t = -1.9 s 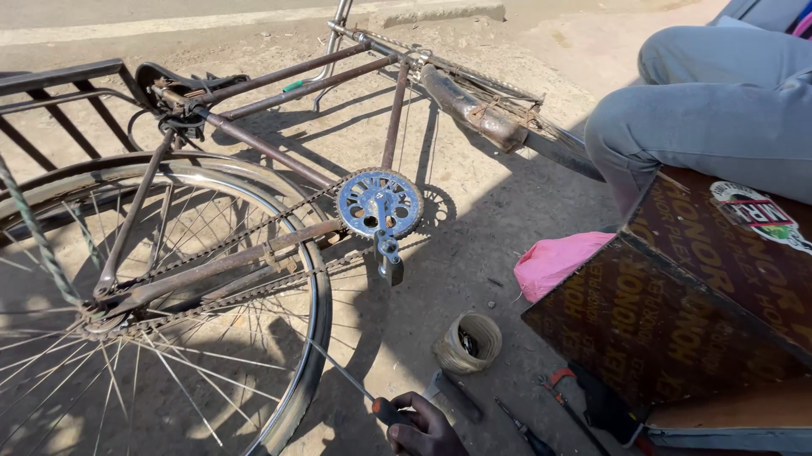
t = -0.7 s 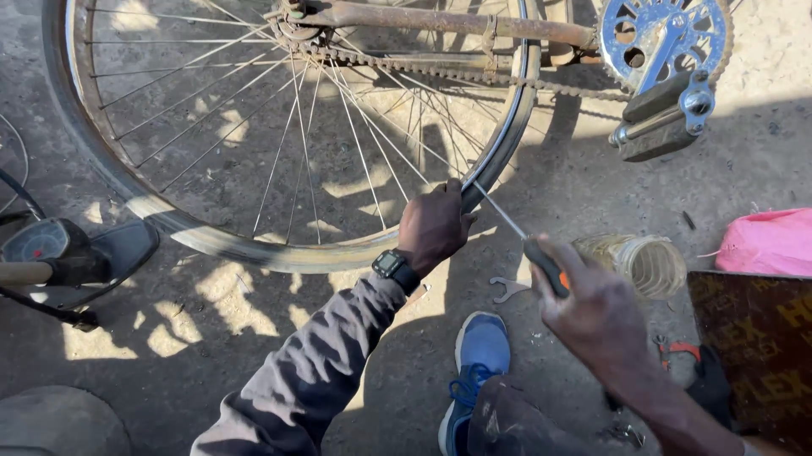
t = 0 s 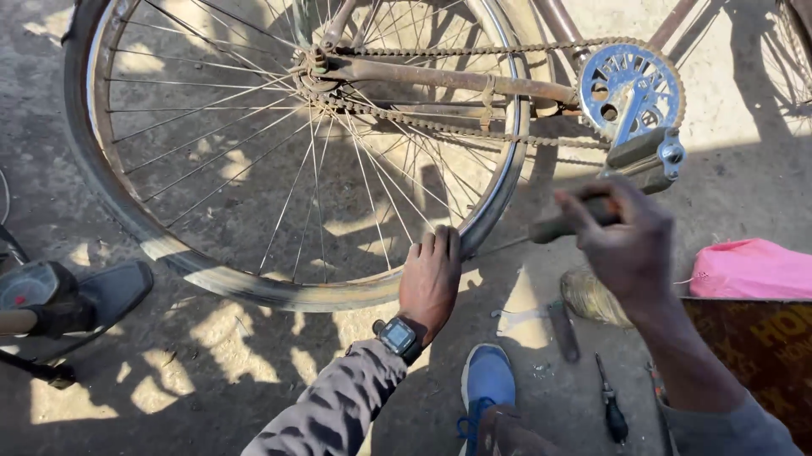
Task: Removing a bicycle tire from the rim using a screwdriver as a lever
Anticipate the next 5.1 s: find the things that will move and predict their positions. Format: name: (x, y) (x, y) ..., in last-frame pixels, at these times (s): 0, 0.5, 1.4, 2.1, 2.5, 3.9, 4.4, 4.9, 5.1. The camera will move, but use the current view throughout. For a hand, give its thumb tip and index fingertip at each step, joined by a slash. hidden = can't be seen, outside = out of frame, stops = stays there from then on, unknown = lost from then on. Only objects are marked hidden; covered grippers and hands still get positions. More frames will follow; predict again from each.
screwdriver with black and orange handle: (533, 237) (529, 320) (542, 304) (515, 264) (460, 206) (643, 307) (558, 300) (527, 319) (524, 320)
bicycle rear wheel with tire: (315, 76) (336, 109) (339, 99) (342, 103) (342, 100) (338, 96) (337, 91) (325, 100) (334, 98)
left hand: (449, 260)/(446, 233) (415, 279)/(409, 272) (457, 280)/(439, 241) (422, 277)/(419, 264) (428, 289)/(418, 254) (477, 267)/(482, 225) (444, 282)/(445, 247) (402, 286)/(406, 261) (459, 282)/(446, 231)
right hand: (545, 205)/(562, 206) (562, 347)/(556, 322) (564, 328)/(561, 303) (526, 286)/(521, 275) (377, 102)/(405, 132) (680, 307)/(723, 298) (598, 321)/(611, 314) (551, 359)/(558, 331) (543, 359)/(553, 332)

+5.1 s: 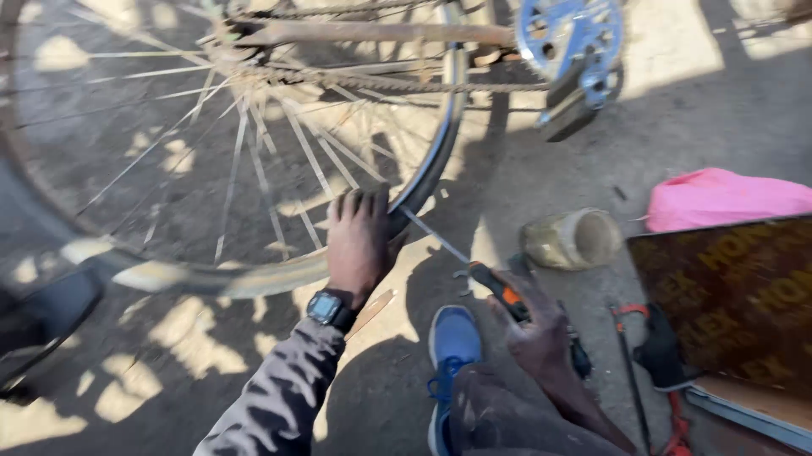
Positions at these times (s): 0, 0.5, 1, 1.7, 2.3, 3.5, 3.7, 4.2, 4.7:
screwdriver with black and orange handle: (469, 265) (476, 233) (260, 88) (400, 164) (510, 251) (415, 167) (395, 149) (426, 182) (439, 239)
bicycle rear wheel with tire: (236, 53) (237, 34) (222, 40) (190, 64) (213, 65) (224, 74) (221, 66) (214, 61) (215, 51)
left hand: (407, 236)/(387, 186) (419, 228)/(403, 203) (395, 240)/(381, 205) (361, 273)/(345, 249) (397, 254)/(378, 213) (373, 243)/(372, 245) (367, 242)/(363, 254) (355, 283)/(341, 258) (360, 238)/(363, 200)
right hand: (490, 300)/(498, 273) (487, 261)/(488, 226) (280, 101)/(264, 112) (408, 92)/(416, 91) (541, 272)/(560, 265) (265, 95)/(277, 87) (375, 57)/(382, 60) (417, 138)/(448, 136) (459, 261)/(452, 264)

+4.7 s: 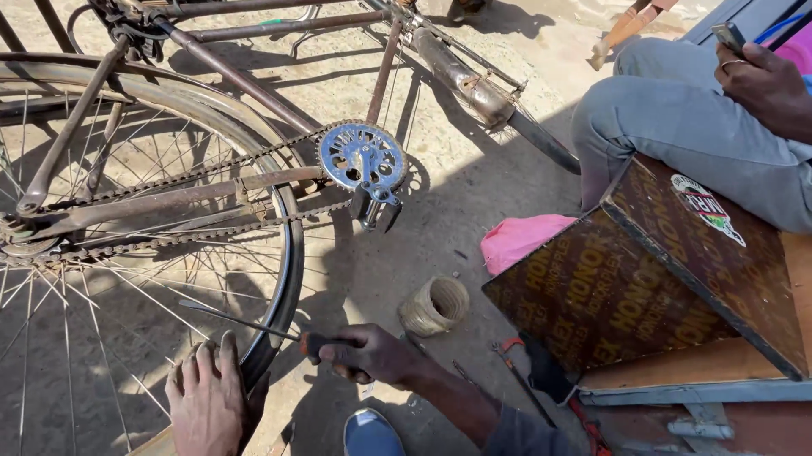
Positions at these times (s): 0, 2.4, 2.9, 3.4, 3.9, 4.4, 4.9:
screwdriver with black and orange handle: (302, 339) (276, 294) (296, 282) (322, 340) (348, 351) (321, 297) (339, 330)
bicycle rear wheel with tire: (23, 241) (3, 247) (96, 244) (161, 241) (47, 283) (80, 319) (32, 285)
right hand: (324, 351)/(322, 358) (283, 274)/(292, 259) (291, 242)/(316, 255) (347, 335)/(333, 317) (350, 362)/(343, 340) (306, 260)/(317, 263) unknown

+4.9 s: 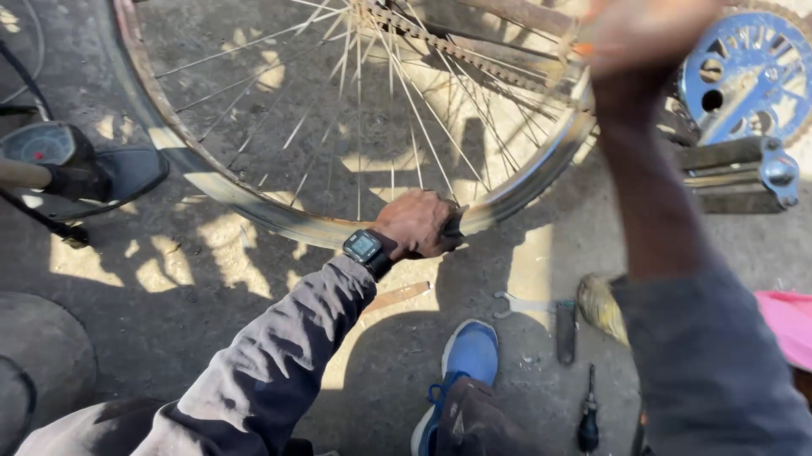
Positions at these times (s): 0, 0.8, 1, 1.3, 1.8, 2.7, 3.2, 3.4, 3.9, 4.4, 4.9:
screwdriver with black and orange handle: (560, 260) (531, 304) (520, 309) stops
bicycle rear wheel with tire: (365, 13) outside outside outside outside outside outside outside outside outside outside
left hand: (465, 240)/(439, 231) (478, 249)/(466, 216) (476, 250)/(463, 218) (475, 249)/(460, 223) (463, 245)/(462, 220) (459, 253)/(445, 219) (469, 255)/(460, 223) (448, 259)/(448, 226) (490, 343)/(500, 320) (282, 204)/(266, 161) (242, 224)/(234, 181)

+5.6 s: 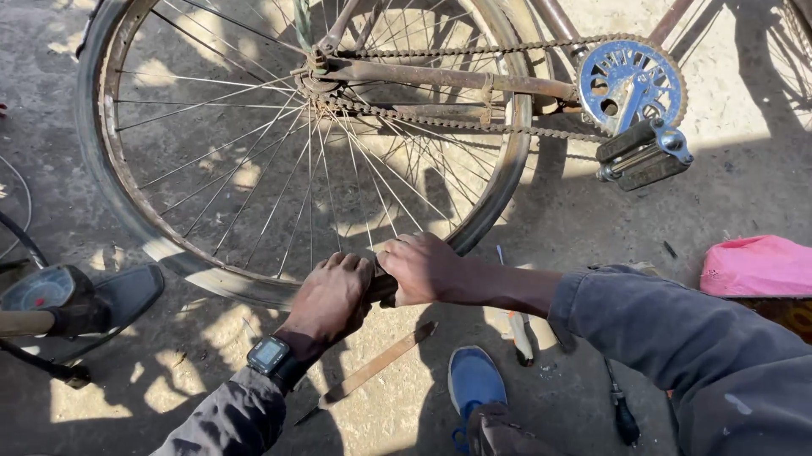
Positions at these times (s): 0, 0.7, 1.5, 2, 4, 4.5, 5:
bicycle rear wheel with tire: (320, 79) (316, 99) (328, 128) (324, 120) (328, 103) (323, 106) (320, 106)
left hand: (366, 305)/(363, 278) (369, 306)/(372, 282) (386, 325)/(382, 302) (382, 305)/(380, 314) unknown
right hand: (399, 288)/(390, 269) (430, 244)/(454, 243) (449, 306)/(445, 275) (449, 305)/(439, 278) (436, 281)/(436, 276) (439, 290)/(437, 281) (440, 293)/(442, 286)

